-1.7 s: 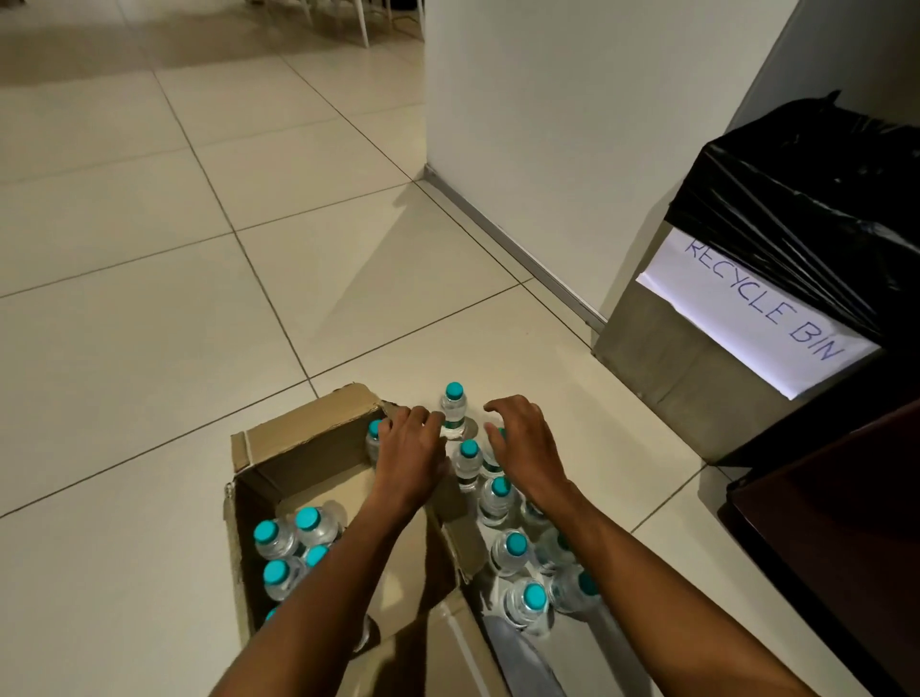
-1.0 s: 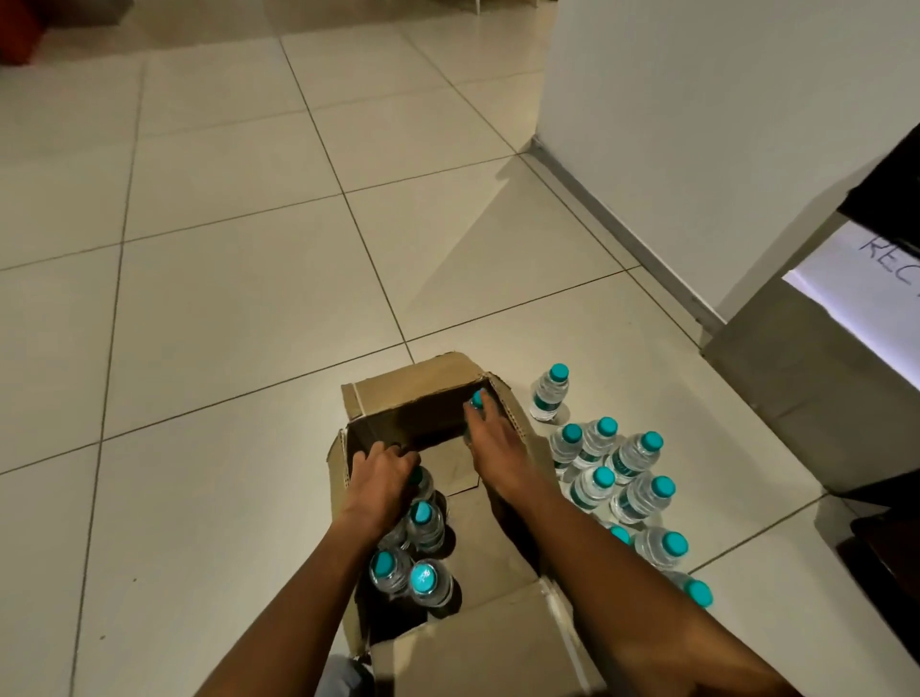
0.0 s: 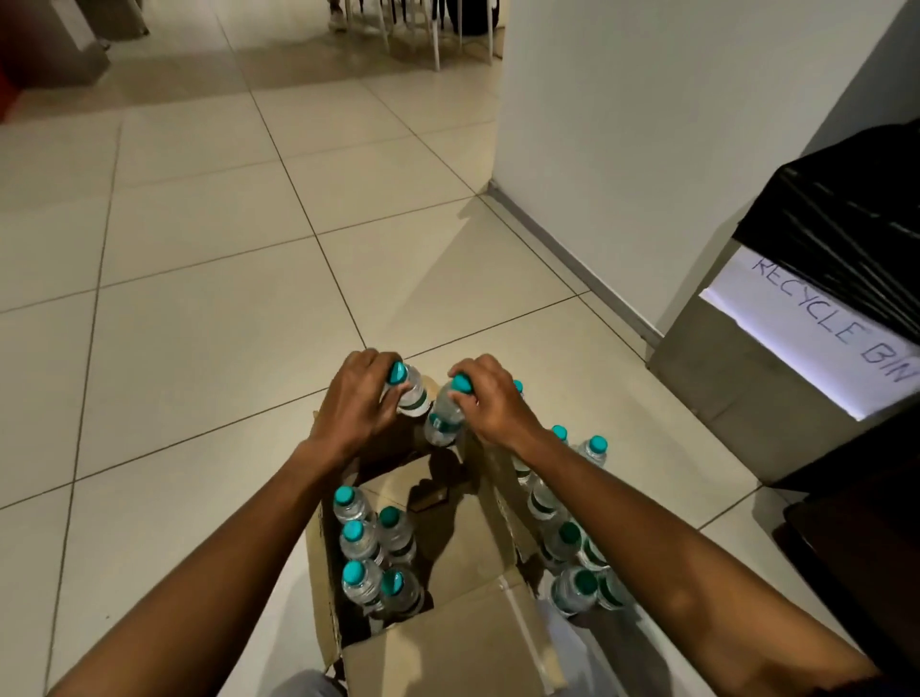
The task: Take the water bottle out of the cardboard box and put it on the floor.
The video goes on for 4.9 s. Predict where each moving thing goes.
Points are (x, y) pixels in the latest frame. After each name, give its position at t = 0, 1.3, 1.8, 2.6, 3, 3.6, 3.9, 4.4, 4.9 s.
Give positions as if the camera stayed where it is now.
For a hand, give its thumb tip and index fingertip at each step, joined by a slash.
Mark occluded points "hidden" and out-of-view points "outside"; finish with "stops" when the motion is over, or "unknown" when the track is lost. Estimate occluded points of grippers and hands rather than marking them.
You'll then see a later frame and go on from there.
small water bottle with teal cap: (447, 410) (553, 419) stops
small water bottle with teal cap: (410, 389) (504, 431) stops
small water bottle with teal cap: (351, 504) (351, 504) (351, 504) (357, 506) (352, 473) (480, 429) (523, 467) (527, 495) (530, 501)
small water bottle with teal cap: (395, 532) (395, 532) (395, 532) (390, 536) (402, 518) (566, 400) (668, 427) (641, 488) (635, 490)
left hand: (401, 387)/(394, 365) (499, 425)/(496, 413) (453, 426)/(455, 401) (355, 508)/(357, 472) (351, 474)/(339, 453) (482, 412)/(470, 395) (534, 452)/(520, 430) (529, 485)/(525, 469) (531, 492)/(529, 471)
right hand: (457, 392)/(455, 374) (565, 410)/(558, 399) (510, 410)/(504, 395) (392, 536)/(382, 507) (399, 516)/(395, 490) (565, 394)/(576, 366) (665, 420)/(675, 401) (651, 480)/(650, 466) (641, 484)/(643, 465)

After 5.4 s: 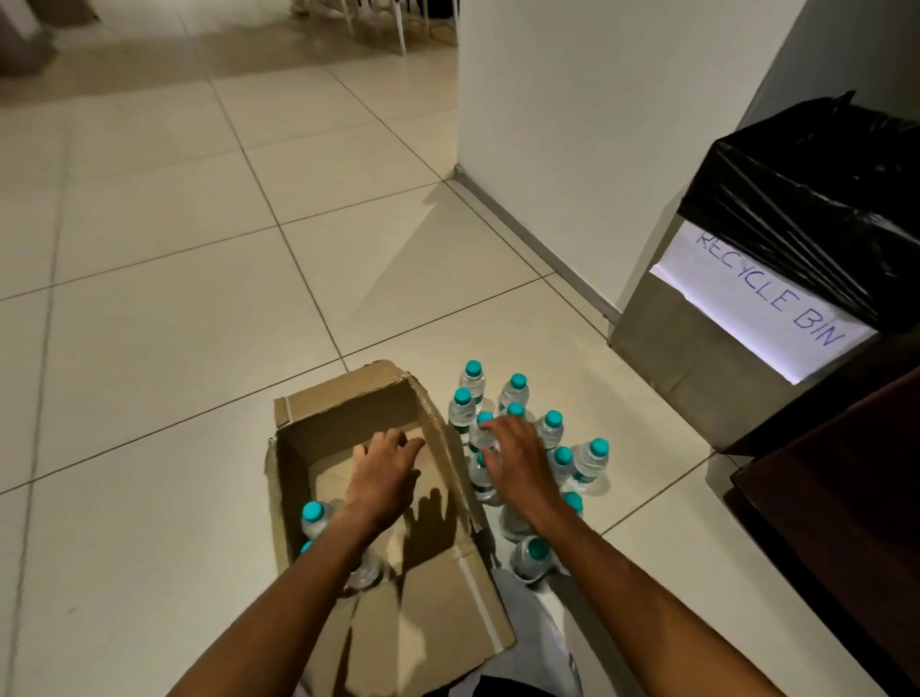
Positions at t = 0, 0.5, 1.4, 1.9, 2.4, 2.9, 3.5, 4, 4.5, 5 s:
small water bottle with teal cap: (319, 520) (323, 535) (361, 427) (475, 466) (489, 491) (488, 518) (489, 507) stops
small water bottle with teal cap: (362, 571) (349, 566) (396, 447) (597, 420) (615, 497) (603, 507) stops
small water bottle with teal cap: (309, 550) (309, 550) (309, 550) (309, 550) (309, 550) (309, 550) (309, 550) (317, 569) (326, 558) (462, 390)
left hand: (419, 474)/(424, 438) (311, 535)/(319, 494) (353, 434)/(341, 401) (482, 439)/(471, 419) (493, 497)/(492, 474) (486, 519)/(498, 479) (434, 497)/(435, 449) (278, 537)/(260, 506) (281, 522)/(262, 488) (367, 465)/(349, 420)
right hand: (482, 445)/(480, 422) (346, 569)/(349, 534) (392, 426)/(405, 400) (597, 399)/(615, 381) (620, 482)/(631, 474) (606, 496)/(614, 490) (493, 450)/(496, 426) (324, 562)/(316, 521) (322, 554)/(323, 521) (476, 362)/(490, 347)

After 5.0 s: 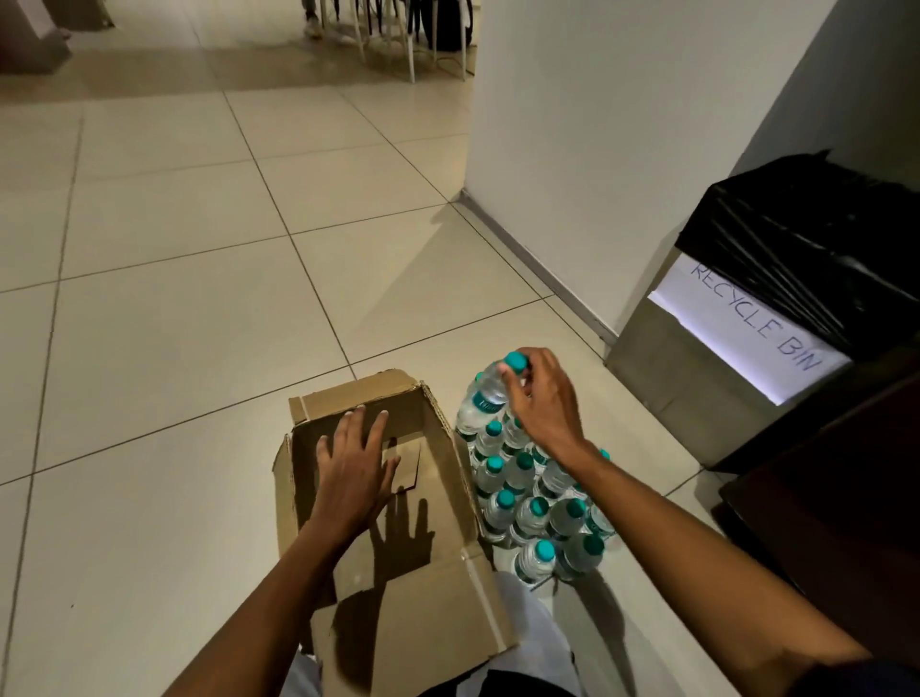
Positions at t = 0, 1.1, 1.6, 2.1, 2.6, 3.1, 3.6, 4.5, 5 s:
small water bottle with teal cap: (489, 394) (549, 407) (556, 410) stops
left hand: (396, 460)/(380, 418) (417, 393)/(403, 377) (424, 433)/(410, 408) (442, 512)/(409, 477) (437, 681)/(381, 579) outside/(409, 667) (425, 656)/(376, 580) (408, 689)/(355, 575) outside/(368, 620)
right hand: (504, 368)/(516, 355) (557, 396)/(565, 394) (561, 404)/(571, 392) (517, 473)/(541, 434) (512, 579)/(543, 507) (519, 683)/(550, 582) (533, 594)/(560, 513) (483, 589)/(509, 509) (471, 685)/(501, 569)

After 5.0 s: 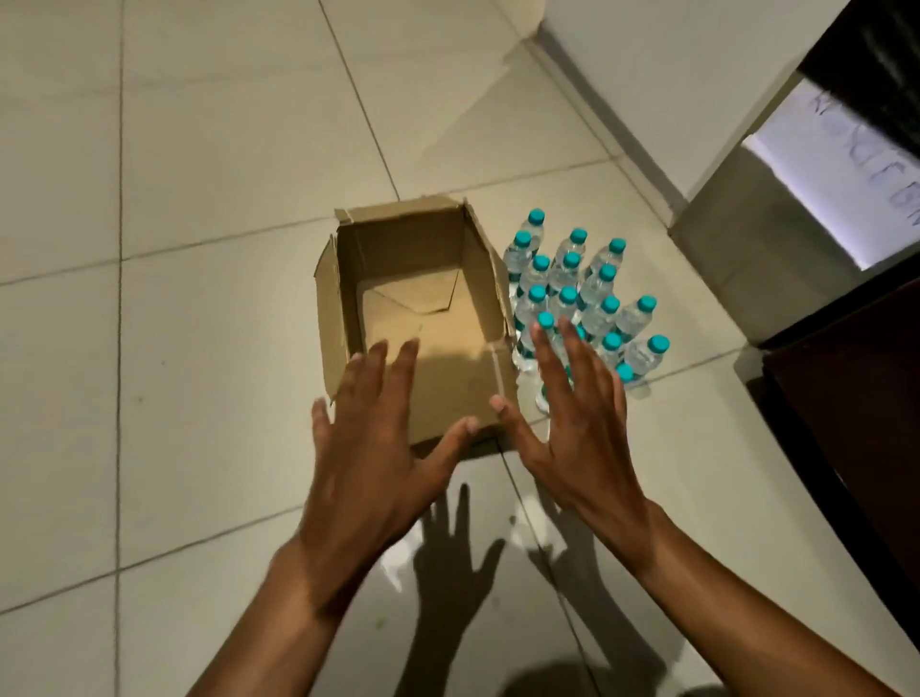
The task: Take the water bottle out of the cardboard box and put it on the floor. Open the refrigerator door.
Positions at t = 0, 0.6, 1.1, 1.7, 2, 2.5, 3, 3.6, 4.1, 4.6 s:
left hand: (474, 421)/(412, 333) outside/(447, 676) unknown
right hand: (498, 402)/(539, 323) outside/(630, 561) unknown

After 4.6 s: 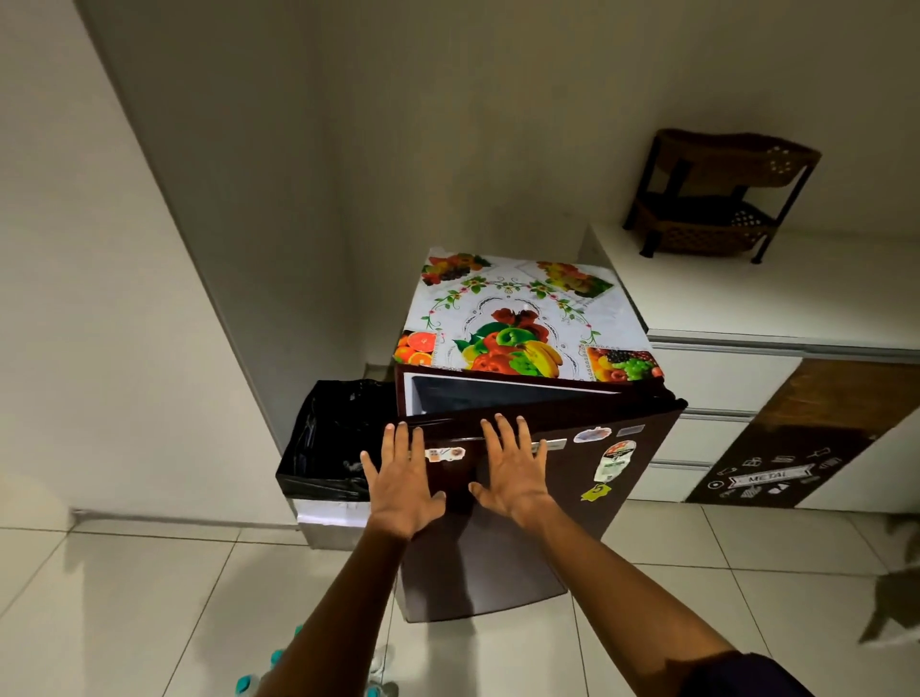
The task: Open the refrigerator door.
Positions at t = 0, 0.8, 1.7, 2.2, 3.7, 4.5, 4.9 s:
maroon refrigerator door: (525, 503) (580, 589) (682, 621) (703, 624) (747, 592) stops
left hand: (445, 491)/(415, 426) outside/(583, 615) outside outside (563, 556)/(543, 489) (490, 404)/(483, 354) (484, 392)/(478, 358)
right hand: (469, 483)/(488, 417) (620, 640)/(637, 562) outside outside (636, 531)/(663, 504) (550, 399)/(574, 359) (547, 388)/(560, 365)

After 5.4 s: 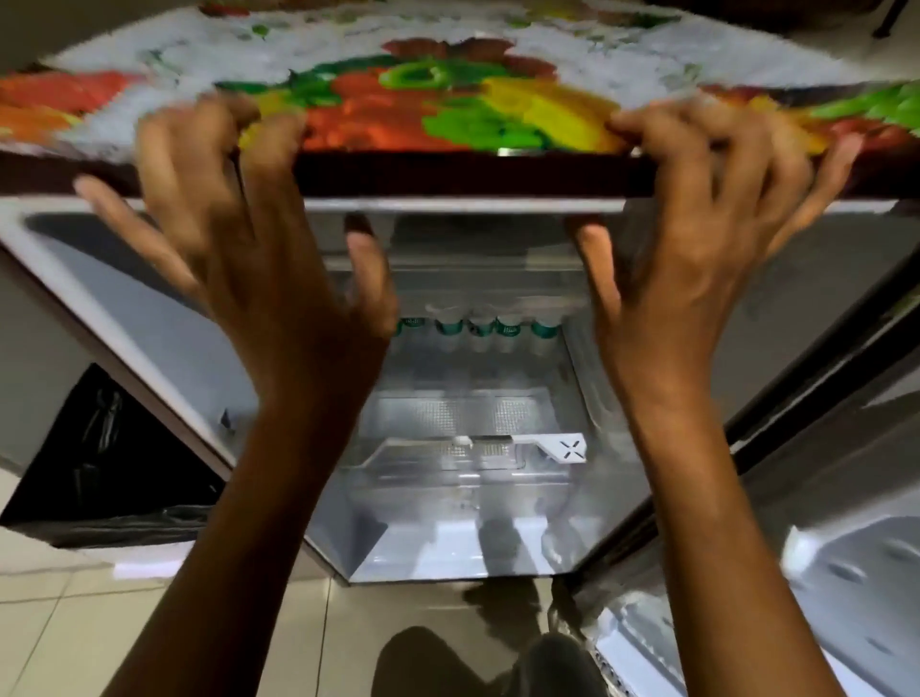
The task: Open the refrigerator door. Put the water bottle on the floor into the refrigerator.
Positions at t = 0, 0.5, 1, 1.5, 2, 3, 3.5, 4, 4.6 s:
small water bottle with green label: (391, 349) (391, 349) (391, 349) (391, 349) (391, 349) (394, 335) (378, 378) (369, 427) (364, 432)
small water bottle with green label: (417, 331) (417, 331) (417, 331) (417, 331) (417, 331) (413, 318) (416, 359) (402, 402) (400, 406)
left hand: (350, 219)/(294, 122) (362, 214)/(261, 111) (440, 375)/(363, 293) (429, 415)/(395, 354) (415, 378)/(392, 339) (389, 309)/(393, 292) (377, 332)/(368, 322) (383, 372)/(356, 361) (371, 386)/(357, 370)
right hand: (585, 210)/(646, 126) (628, 190)/(735, 128) (482, 354)/(565, 283) (463, 396)/(510, 340) (443, 384)/(470, 338) (400, 302)/(391, 289) (410, 326)/(403, 322) (397, 376)/(388, 361) (393, 387)/(385, 363)

